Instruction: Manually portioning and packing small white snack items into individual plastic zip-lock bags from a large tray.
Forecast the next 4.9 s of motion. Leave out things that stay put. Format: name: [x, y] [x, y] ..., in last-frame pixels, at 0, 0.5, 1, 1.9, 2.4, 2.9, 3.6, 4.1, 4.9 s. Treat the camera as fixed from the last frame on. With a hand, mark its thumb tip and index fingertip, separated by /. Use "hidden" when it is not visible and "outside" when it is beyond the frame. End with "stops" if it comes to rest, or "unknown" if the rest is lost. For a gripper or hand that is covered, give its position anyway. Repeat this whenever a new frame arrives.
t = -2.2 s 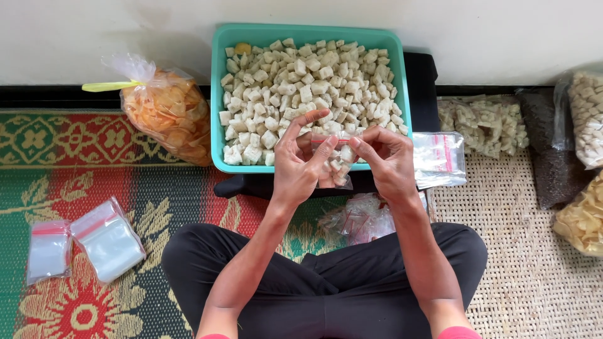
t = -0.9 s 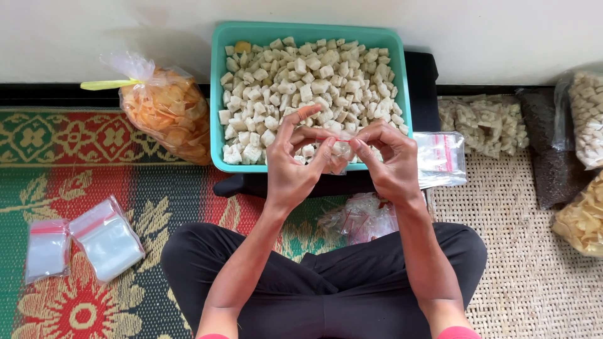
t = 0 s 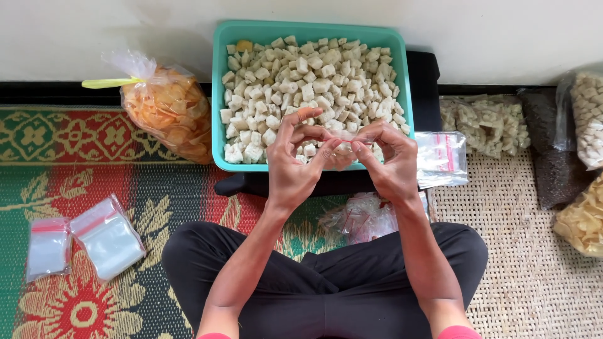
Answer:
small clear zip-lock bag with red seal: [340, 153] [340, 152] [340, 150] [340, 152] [338, 151] [335, 152] [327, 148] [334, 167] [349, 186]
left hand: [341, 139]/[319, 107] [345, 145]/[326, 109] [342, 144]/[328, 109] [341, 144]/[325, 123] [339, 149]/[325, 114] [338, 149]/[326, 112] [335, 141]/[317, 111] [334, 165]/[309, 135] [348, 183]/[342, 146]
right hand: [352, 141]/[354, 142] [348, 143]/[351, 142] [347, 143]/[347, 140] [346, 145]/[352, 141] [345, 144]/[351, 144] [342, 147]/[347, 143] [322, 168]/[327, 142] [333, 180]/[338, 164] [349, 196]/[353, 180]

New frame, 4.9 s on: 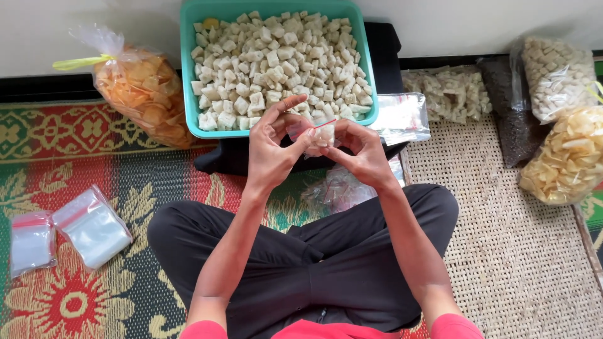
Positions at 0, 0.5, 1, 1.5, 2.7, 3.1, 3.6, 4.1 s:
small clear zip-lock bag with red seal: [317, 137] [297, 125] [301, 125] [314, 129] [431, 114] hidden hidden hidden
left hand: [315, 132]/[305, 97] [292, 123]/[283, 100] [294, 116]/[285, 90] [307, 121]/[299, 96] [361, 177]/[365, 164] [346, 199]/[343, 190] [345, 196]/[346, 194] [342, 188]/[339, 175]
right hand: [320, 150]/[322, 134] [302, 137]/[302, 119] [302, 141]/[305, 124] [312, 142]/[317, 123] [436, 116]/[451, 111] [405, 170]/[401, 157] [352, 186]/[355, 177] [354, 182]/[354, 184]

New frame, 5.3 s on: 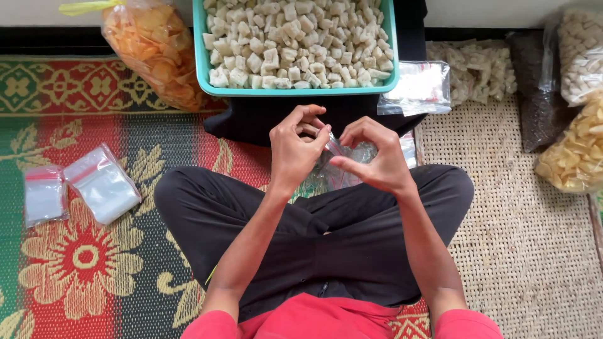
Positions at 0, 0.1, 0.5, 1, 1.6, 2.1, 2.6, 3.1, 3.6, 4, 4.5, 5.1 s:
small clear zip-lock bag with red seal: [333, 146] [332, 146] [316, 110] [314, 76] [318, 89] [313, 80] [323, 94] [322, 102] [317, 101] [314, 112] [302, 104] [279, 99]
left hand: [327, 129]/[323, 110] [323, 126]/[318, 104] [309, 77]/[303, 50] [328, 88]/[317, 79] [307, 85]/[310, 91] [321, 95]/[316, 97] [339, 108]/[325, 84] [319, 102]/[308, 59] [309, 101]/[309, 67] [325, 134]/[320, 81] [317, 126]/[306, 80] [303, 106]/[288, 77]
right hand: [330, 162]/[342, 146] [318, 157]/[331, 140] [318, 111]/[315, 107] [321, 105]/[325, 104] [329, 91]/[333, 93] [323, 98]/[321, 92] [338, 91]/[329, 84] [342, 89]/[339, 77] [339, 91]/[345, 73] [326, 107]/[323, 97] [313, 96]/[314, 88] [285, 100]/[282, 98]

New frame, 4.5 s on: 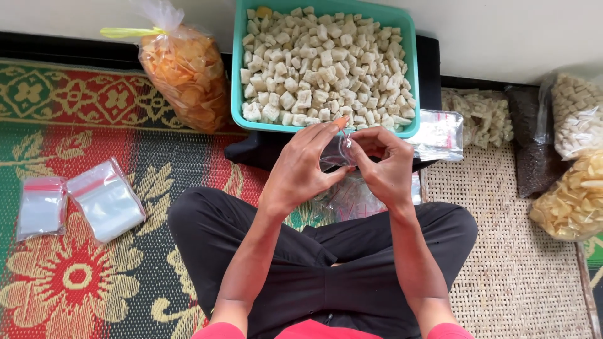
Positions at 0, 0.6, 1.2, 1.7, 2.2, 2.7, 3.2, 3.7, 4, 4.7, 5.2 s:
small clear zip-lock bag with red seal: [338, 149] [321, 145] [301, 127] [297, 121] [308, 117] [307, 114] [306, 115] [309, 113] [309, 114] [306, 116] [300, 113]
white snack cube: hidden hidden hidden hidden [332, 94] [311, 108] hidden hidden hidden hidden hidden
left hand: [352, 171]/[347, 129] [342, 152]/[331, 124] [322, 139]/[308, 113] [320, 128]/[302, 100] [326, 122]/[305, 94] [327, 120]/[307, 104] [328, 120]/[306, 103] [327, 120]/[308, 105] [325, 122]/[309, 108] [324, 126]/[306, 97] [317, 123]/[296, 95]
right hand: [349, 141]/[351, 135] [329, 148]/[327, 146] [347, 100]/[347, 87] [329, 86]/[330, 74] [337, 99]/[341, 89] [319, 109]/[319, 105] [313, 126]/[311, 103] [312, 126]/[312, 114] [311, 129]/[310, 116] [311, 127]/[310, 124] [341, 82]/[340, 74]

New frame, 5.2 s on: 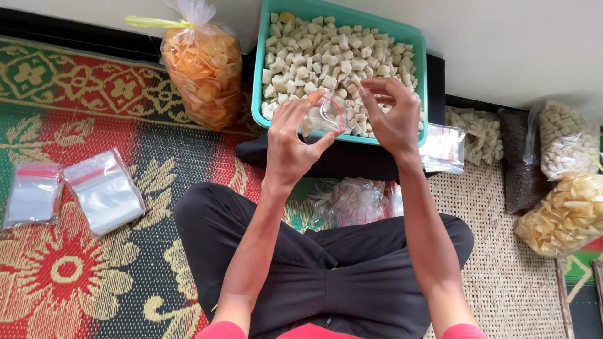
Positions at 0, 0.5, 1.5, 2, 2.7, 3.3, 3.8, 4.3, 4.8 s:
small clear zip-lock bag with red seal: [323, 116] [332, 118] [343, 119] [371, 93] [367, 97] [372, 102] [370, 99] [385, 91] [378, 92]
white snack cube: hidden hidden hidden hidden [382, 120] [394, 107] hidden hidden hidden
left hand: [338, 127]/[322, 98] [346, 130]/[331, 104] [359, 127]/[343, 105] [387, 106]/[370, 72] [380, 106]/[366, 76] [383, 108]/[374, 82] [383, 108]/[371, 90] [378, 105]/[371, 80] [370, 105]/[365, 76]
right hand: [361, 90]/[361, 83] [361, 83]/[360, 77] [367, 108]/[367, 110] [376, 92]/[380, 80] [367, 105]/[371, 104] [402, 105]/[408, 103] [372, 114]/[375, 108] [402, 96]/[403, 98] [398, 98]/[399, 99]

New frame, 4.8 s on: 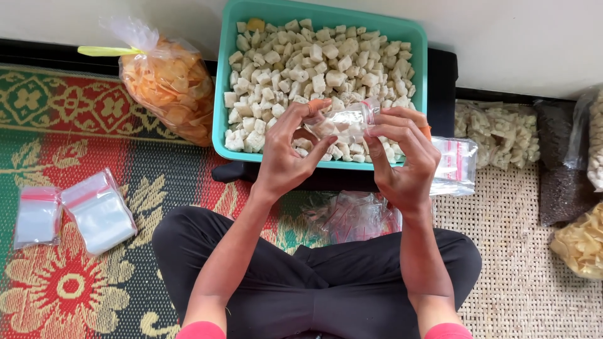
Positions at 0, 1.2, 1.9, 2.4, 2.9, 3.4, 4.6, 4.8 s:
small clear zip-lock bag with red seal: [343, 122] [344, 130] [337, 133] [340, 130] [338, 127] [332, 132] [334, 131] [336, 135]
left hand: [336, 136]/[328, 102] [326, 132]/[315, 96] [321, 129]/[304, 85] [322, 126]/[307, 85] [336, 143]/[319, 91] [342, 151]/[330, 105] [348, 144]/[335, 103] [353, 150]/[339, 107]
right hand: [365, 131]/[367, 132] [362, 143]/[364, 143] [353, 153]/[348, 151] [354, 146]/[348, 147] [362, 140]/[357, 141] [353, 147]/[347, 147] [364, 115]/[364, 99] [367, 115]/[369, 108]

